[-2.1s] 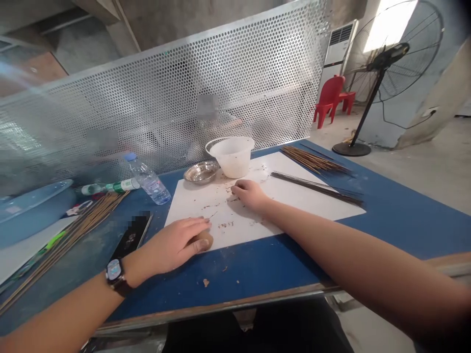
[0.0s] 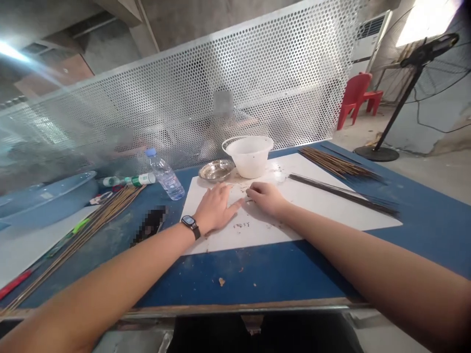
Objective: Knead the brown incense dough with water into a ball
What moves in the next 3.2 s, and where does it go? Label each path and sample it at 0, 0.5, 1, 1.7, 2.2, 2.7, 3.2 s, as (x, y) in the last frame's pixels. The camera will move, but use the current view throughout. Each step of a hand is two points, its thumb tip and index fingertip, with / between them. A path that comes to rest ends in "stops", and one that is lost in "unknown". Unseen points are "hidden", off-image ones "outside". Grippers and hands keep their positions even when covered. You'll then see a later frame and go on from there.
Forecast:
brown incense dough: (207, 239) (207, 243) (214, 229) (207, 238) (227, 207) (228, 207) (233, 213)
left hand: (243, 203)/(233, 189) (217, 229)/(215, 229) (240, 204)/(232, 185) (216, 220)/(201, 234) (229, 183)/(230, 195) (203, 180)/(223, 189) (200, 179)/(222, 186)
right hand: (250, 192)/(254, 199) (250, 192)/(254, 199) (249, 192)/(254, 199) (249, 193)/(253, 199) (246, 186)/(247, 198) (232, 207)/(235, 200) (231, 211)/(230, 203)

